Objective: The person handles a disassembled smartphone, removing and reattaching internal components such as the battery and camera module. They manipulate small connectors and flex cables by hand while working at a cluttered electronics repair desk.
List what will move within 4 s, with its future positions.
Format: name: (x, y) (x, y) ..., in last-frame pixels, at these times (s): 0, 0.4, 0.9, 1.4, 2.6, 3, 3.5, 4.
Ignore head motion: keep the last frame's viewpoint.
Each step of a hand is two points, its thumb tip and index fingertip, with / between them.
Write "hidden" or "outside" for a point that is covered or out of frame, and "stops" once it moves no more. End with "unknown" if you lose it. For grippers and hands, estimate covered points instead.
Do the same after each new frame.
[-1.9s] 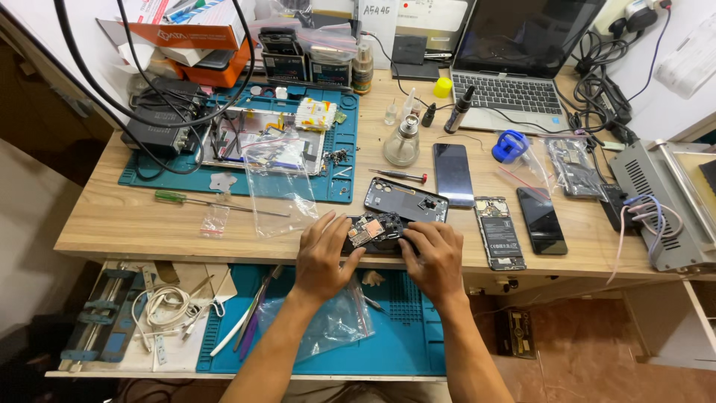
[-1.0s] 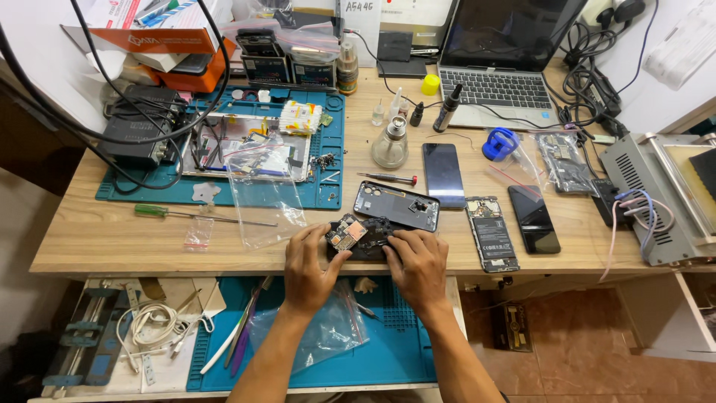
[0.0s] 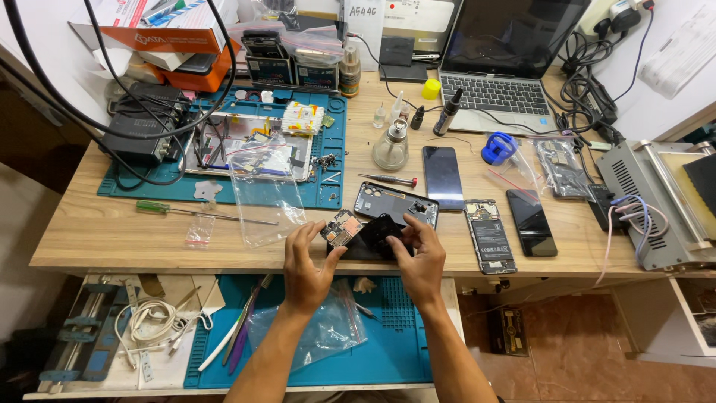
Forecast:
phone motherboard with copper shield: (341, 229) (344, 233) (316, 222) (293, 220) (271, 214) (270, 214) (333, 237) (340, 247)
black plastic motherboard and camera cover: (380, 232) (384, 232) (402, 229) (389, 236) (332, 254) (298, 231) stops
left hand: (345, 247)/(315, 224) (343, 254)/(311, 228) (324, 242)/(292, 223) (275, 236)/(279, 220) (254, 236)/(269, 220) (258, 236)/(256, 219) (331, 262)/(308, 228) (329, 258)/(310, 224)
right hand: (389, 238)/(406, 215) (392, 237)/(399, 227) (411, 238)/(413, 237) (400, 244)/(398, 243) (343, 262)/(336, 265) (306, 244)/(302, 244) (365, 241)/(356, 225) (360, 254)/(359, 236)

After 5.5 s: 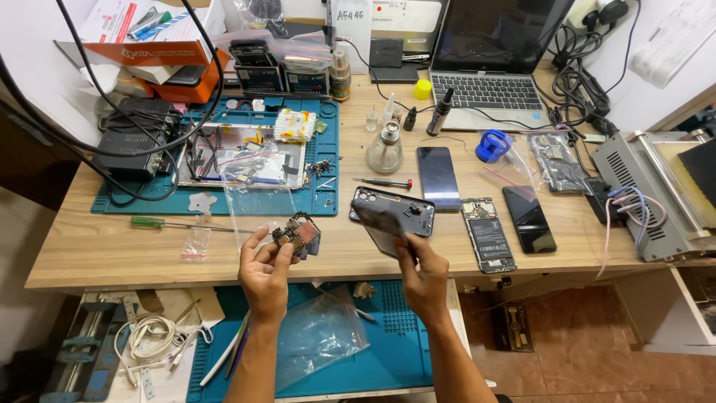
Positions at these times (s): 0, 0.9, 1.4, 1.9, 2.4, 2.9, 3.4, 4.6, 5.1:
phone motherboard with copper shield: (296, 233) (349, 254) (350, 255) (354, 254) stops
phone body with orange and white battery: (383, 228) (391, 233) (388, 239) (365, 253) (325, 239) (320, 246) (325, 253) (352, 274) (300, 249)
left hand: (289, 248)/(268, 228) (340, 261)/(328, 237) (343, 255)/(328, 239) (361, 242)/(367, 234) (318, 227)/(329, 213) (314, 236)/(324, 218) (323, 246)/(326, 224) (359, 268)/(362, 244) (301, 245)/(298, 221)
right hand: (399, 247)/(396, 234) (406, 237)/(399, 228) (403, 240)/(394, 231) (396, 241)/(369, 237) (374, 261)/(364, 254) (369, 263)/(365, 261) (368, 275)/(362, 265) (371, 261)/(367, 250) (410, 236)/(408, 224)

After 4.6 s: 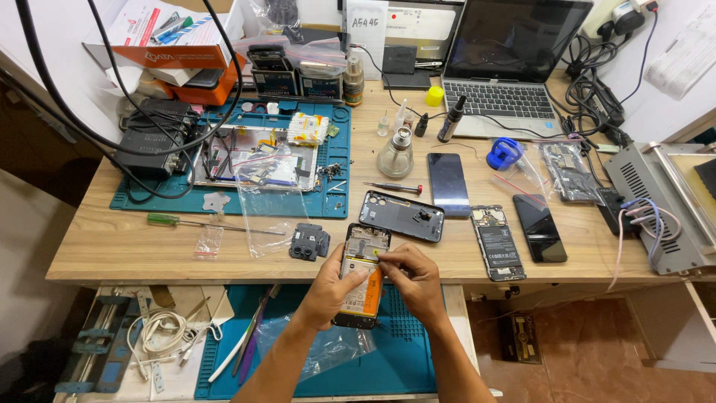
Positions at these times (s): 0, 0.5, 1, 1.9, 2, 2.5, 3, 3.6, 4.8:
phone motherboard with copper shield: (368, 256) (368, 256) (356, 259) (406, 231) (409, 229) (402, 235) (417, 230) (454, 220) (425, 236)
phone body with orange and white battery: (361, 275) (312, 249) (305, 249) (381, 296) (380, 298) (373, 298) (369, 290) (368, 272) (376, 258)
left hand: (369, 270)/(372, 246) (312, 245)/(310, 222) (309, 244)/(308, 220) (387, 292)/(385, 273) (387, 295)/(384, 274) (367, 303)/(367, 281) (355, 293)/(357, 284) (348, 297)/(351, 283) (361, 293)/(353, 285)
right hand: (380, 264)/(376, 253) (419, 241)/(418, 228) (366, 280)/(363, 241) (408, 250)/(433, 215) (410, 248)/(439, 215) (402, 252)/(427, 217) (413, 247)/(439, 215) (451, 236)/(474, 214) (417, 247)/(443, 215)

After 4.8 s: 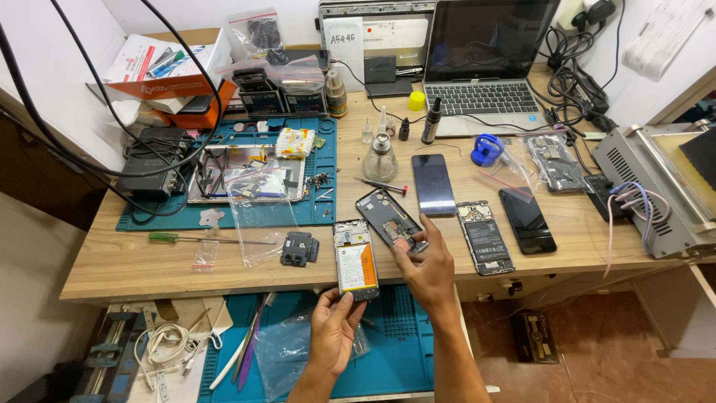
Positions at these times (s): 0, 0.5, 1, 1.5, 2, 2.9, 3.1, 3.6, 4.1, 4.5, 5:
phone motherboard with copper shield: (398, 235) (393, 238) (367, 245) (349, 248) (348, 247) (348, 248) (347, 248) (349, 249) (349, 248) (365, 233) (384, 234)
small camera module with flex cable: (388, 221) (388, 221) (388, 221) (388, 221) (396, 246) (390, 238) (388, 238) (384, 233) (380, 232) (372, 237) (385, 237)
left hand: (348, 296)/(342, 290) (355, 285)/(351, 284) (345, 238)/(345, 233) (340, 247)/(342, 242) (338, 247)/(340, 242) (337, 250)/(339, 242) (338, 251)/(334, 238) (340, 253)/(333, 236) (341, 253)/(330, 231) (361, 237)/(369, 231) (387, 232)/(391, 238)
right hand: (395, 247)/(420, 215) (393, 251)/(418, 214) (368, 263)/(398, 220) (437, 232)/(441, 225) (401, 261)/(415, 253) (411, 243)/(410, 242) (414, 244)/(410, 241) (403, 244)/(404, 239) (397, 246)/(398, 239) (389, 245)/(388, 241) (393, 242)/(394, 236)

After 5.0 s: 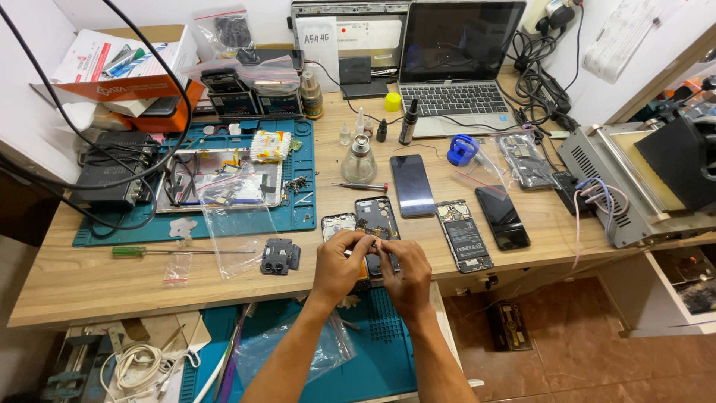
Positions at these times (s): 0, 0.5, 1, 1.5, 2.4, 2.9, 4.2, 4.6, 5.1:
phone motherboard with copper shield: (368, 237) (367, 230) (376, 232) (380, 233) (371, 226) (380, 227) (368, 219) (381, 231) (385, 231)
left hand: (370, 235)/(375, 241) (365, 228)/(371, 230) (376, 235)/(383, 232) (379, 236)/(384, 233) (365, 227)/(372, 223) (373, 230)/(382, 226) (358, 221)/(367, 219) (373, 226)/(380, 226) (371, 228)/(385, 229)

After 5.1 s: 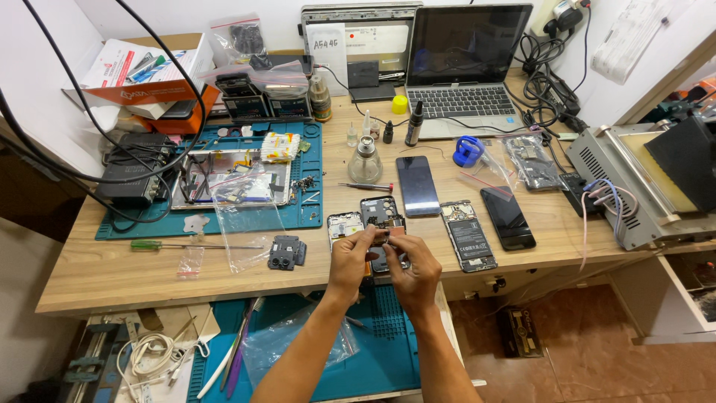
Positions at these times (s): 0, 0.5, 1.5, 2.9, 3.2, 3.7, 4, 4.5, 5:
left hand: (374, 225)/(388, 227) (378, 233)/(389, 230) (376, 235)/(380, 238) (374, 237)/(378, 244) (375, 236)/(379, 243) (374, 234)/(380, 243) (367, 235)/(377, 242) (376, 238)/(380, 242) (376, 245)/(379, 245)
right hand: (384, 243)/(386, 239) (391, 242)/(390, 237) (371, 253)/(380, 236) (386, 247)/(381, 244) stops

